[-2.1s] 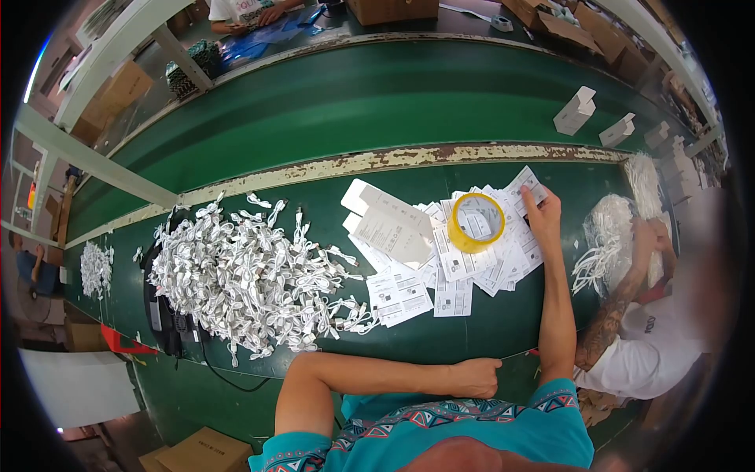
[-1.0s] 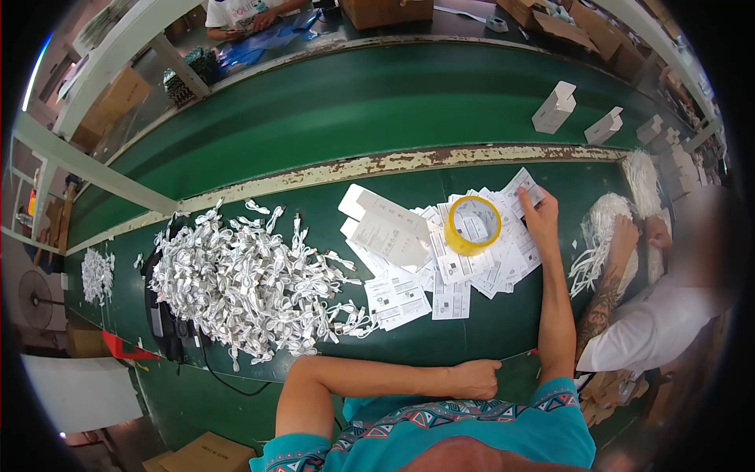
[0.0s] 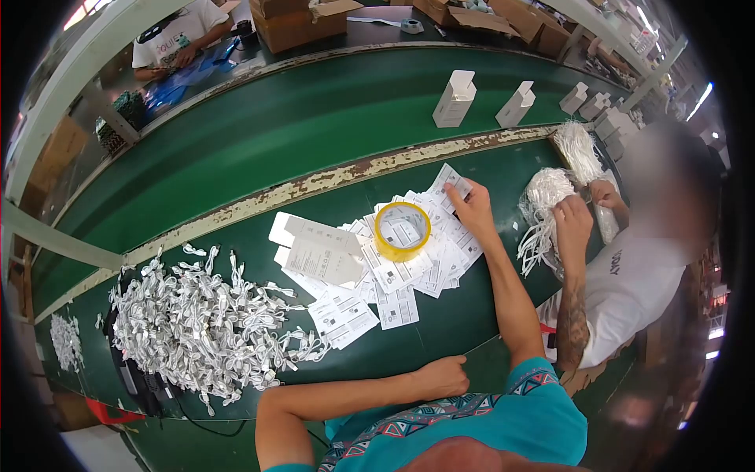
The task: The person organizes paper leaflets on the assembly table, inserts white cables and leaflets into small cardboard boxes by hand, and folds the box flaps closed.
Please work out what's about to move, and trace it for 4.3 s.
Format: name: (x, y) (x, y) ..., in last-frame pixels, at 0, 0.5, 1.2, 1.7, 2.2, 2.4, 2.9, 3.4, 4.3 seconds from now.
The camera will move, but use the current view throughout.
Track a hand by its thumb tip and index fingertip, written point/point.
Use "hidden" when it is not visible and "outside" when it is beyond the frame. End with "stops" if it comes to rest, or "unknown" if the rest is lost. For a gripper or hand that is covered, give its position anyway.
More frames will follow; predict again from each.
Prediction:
printed paper leaflet: (449, 186) (486, 173) (485, 188) (485, 185) (464, 183) (465, 189) (470, 184) (466, 178) hidden
small white cardboard box: (454, 100) (454, 100) (454, 100) (454, 100) (454, 100) (454, 100) (454, 100) (454, 100) (339, 117)
left hand: (452, 389)/(449, 384) (448, 388)/(450, 385) (454, 389)/(450, 384) (463, 383)/(462, 379) (427, 217)/(426, 193) (442, 182)/(444, 163) (456, 179)/(458, 177) (422, 162)/(425, 145) (338, 144)/(337, 141)
right hand: (447, 187)/(447, 191) (484, 171)/(481, 174) (444, 292)/(438, 292) (448, 279)/(445, 277) (461, 182)/(455, 183) (463, 187)/(457, 184) (468, 182)/(460, 181) (472, 182)/(470, 171) (353, 134)/(350, 130)

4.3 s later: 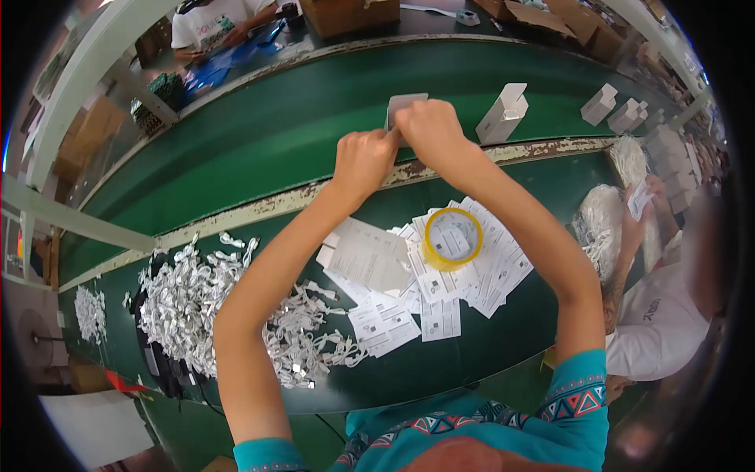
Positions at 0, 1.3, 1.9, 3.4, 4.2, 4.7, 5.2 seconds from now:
printed paper leaflet: hidden hidden hidden (483, 189) (390, 142) hidden hidden
small white cardboard box: (402, 117) (169, 221) stops
small white cardboard box: (501, 116) (501, 116) (501, 116) (501, 116) (501, 116) (371, 127) (351, 135)
left hand: (395, 142)/(394, 139) (316, 223)/(313, 221) (336, 119)/(335, 116) (480, 192)/(470, 196) (379, 138)/(384, 139) (346, 157)/(348, 145) (327, 171)/(335, 160)
right hand: (411, 132)/(409, 128) (509, 207)/(506, 198) (511, 209)/(509, 201) (498, 192)/(491, 194) (410, 132)/(402, 120) (368, 127)/(363, 126) (349, 152)/(344, 145)

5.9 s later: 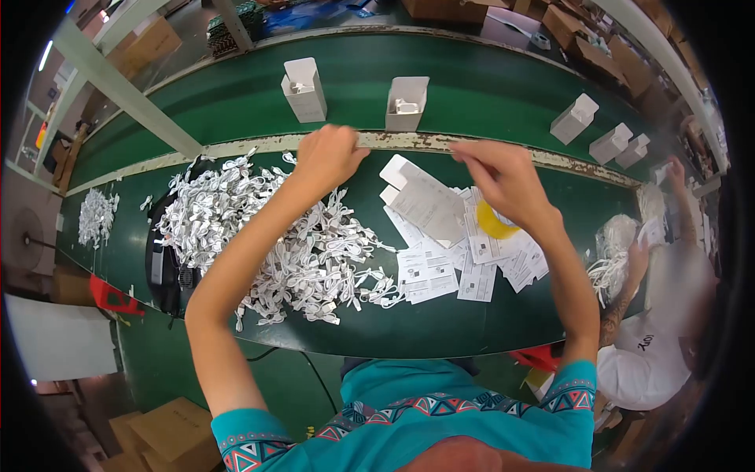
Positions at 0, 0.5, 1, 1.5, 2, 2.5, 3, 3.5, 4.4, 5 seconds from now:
small white cardboard box: (406, 105) (406, 105) (395, 84) (397, 87) (371, 82) stops
small white cardboard box: (573, 119) (573, 119) (573, 119) (573, 119) (573, 119) (573, 119) (573, 119) (497, 104) (460, 93) (445, 98)
coiled white cable: hidden (352, 148) (387, 80) (385, 78) (355, 74) hidden hidden hidden hidden hidden
coiled white cable: hidden hidden hidden hidden hidden (338, 129) (536, 86) (514, 99) (470, 81) (453, 85)
left hand: (365, 151)/(356, 144) (355, 140)/(343, 144) (366, 86)/(374, 75) (386, 84)/(379, 81) (364, 80)/(346, 77) (337, 139)/(333, 133) (539, 88)/(537, 80) (512, 100)/(509, 92) (464, 84)/(461, 73) (447, 79)/(447, 69)
right hand: (471, 155)/(457, 144) (473, 197)/(471, 167) (393, 59)/(392, 63) (398, 68)/(396, 64) (474, 157)/(463, 137) (546, 219)/(542, 206) (560, 216)/(561, 203) (556, 194)/(554, 180) (478, 89)/(479, 75) (458, 85)/(455, 68)

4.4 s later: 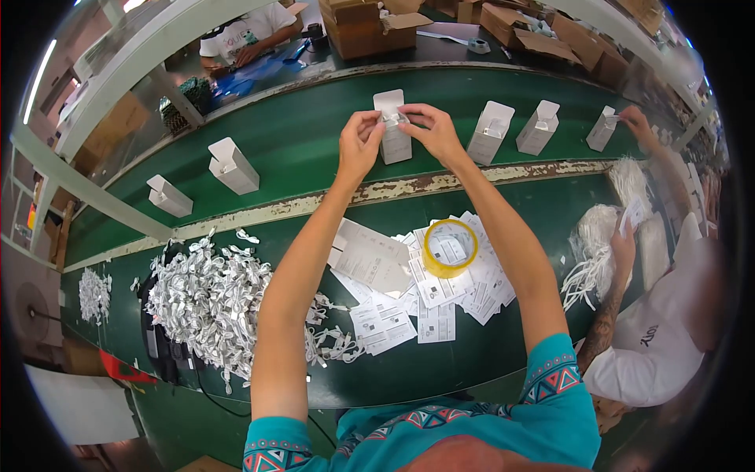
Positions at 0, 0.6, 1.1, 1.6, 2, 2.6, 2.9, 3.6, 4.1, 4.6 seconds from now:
small white cardboard box: (394, 130) (368, 143) (340, 153) (315, 158) (291, 164) (260, 177) (253, 180) (229, 193) (224, 193) (205, 204)
coiled white cable: (392, 120) (375, 130) hidden hidden hidden hidden hidden hidden hidden hidden
left hand: (385, 125)/(382, 114) (368, 126)/(366, 114) (356, 132)/(357, 123) (337, 132)/(339, 122) (320, 135)/(325, 126) (302, 153)/(306, 133) (295, 158)/(295, 136) (267, 169)/(273, 146) (257, 174)/(266, 147) (253, 171)/(257, 146)
right hand: (401, 127)/(400, 110) (379, 129)/(374, 111) (366, 141)/(357, 124) (350, 132)/(348, 125) (334, 137)/(332, 128) (318, 152)/(310, 135) (306, 155)/(299, 137) (286, 163)/(276, 149) (286, 163)/(273, 152) (285, 169)/(270, 153)

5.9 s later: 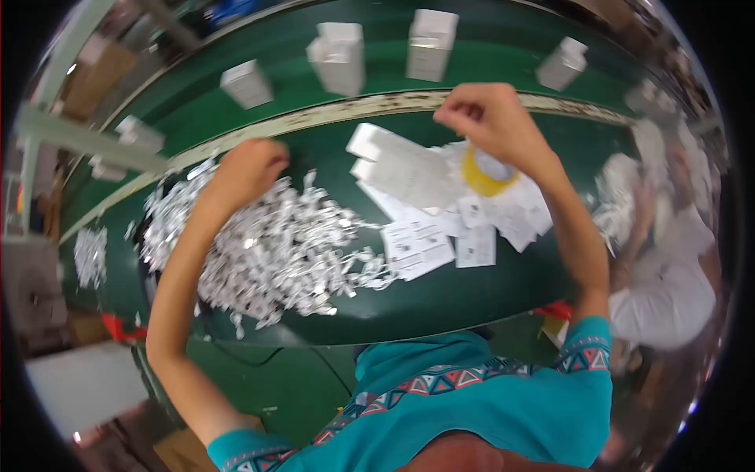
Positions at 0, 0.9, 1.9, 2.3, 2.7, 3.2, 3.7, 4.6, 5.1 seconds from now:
small white cardboard box: (431, 46) (431, 46) (431, 46) (431, 46) (431, 46) (431, 46) (353, 32) (254, 61) (248, 79)
coiled white cable: hidden (297, 142) (272, 69) (255, 78) (255, 78) hidden hidden hidden hidden
coiled white cable: hidden hidden hidden hidden (340, 172) (310, 47) hidden hidden hidden
left hand: (281, 165)/(282, 161) (299, 129)/(291, 129) (270, 72)/(268, 73) (347, 207)/(348, 200) (334, 149)/(334, 148) (302, 39)/(300, 31) (308, 42)/(308, 38) (293, 71)/(291, 71) (271, 86)/(266, 72)
right hand: (446, 116)/(454, 115) (461, 200)/(461, 197) (473, 232)/(473, 228) (483, 245)/(482, 242) (478, 241)/(476, 237) (474, 234)/(471, 230) (472, 236)/(470, 230) stops

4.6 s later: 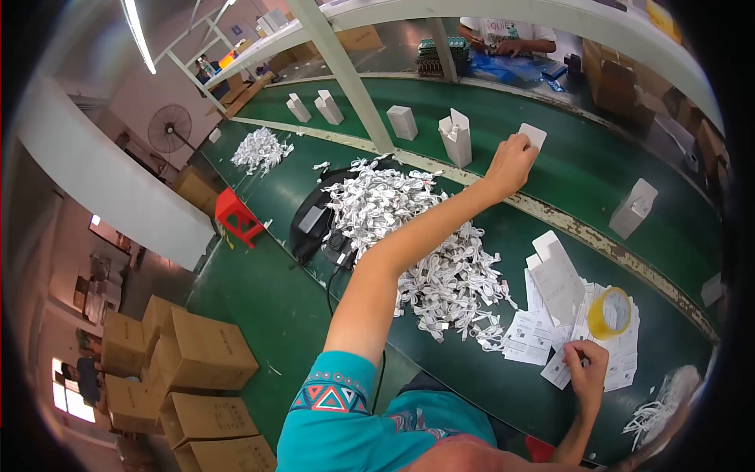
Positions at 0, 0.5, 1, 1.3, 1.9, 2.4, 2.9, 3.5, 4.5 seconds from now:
small white cardboard box: (527, 144) (510, 148) (522, 142) stops
small white cardboard box: (634, 208) (634, 208) (634, 208) (634, 208) (634, 208) (613, 195) (581, 178) (566, 171) (574, 172)
coiled white cable: hidden hidden hidden (481, 186) (600, 169) (590, 172) hidden hidden hidden
left hand: (532, 161)/(530, 161) (509, 159)/(511, 147) (486, 174)/(494, 172) (485, 190)/(488, 185) (600, 175)/(598, 167) (587, 175)/(586, 169) (577, 178)/(576, 170) (561, 169)/(555, 164) (589, 239)/(585, 239)

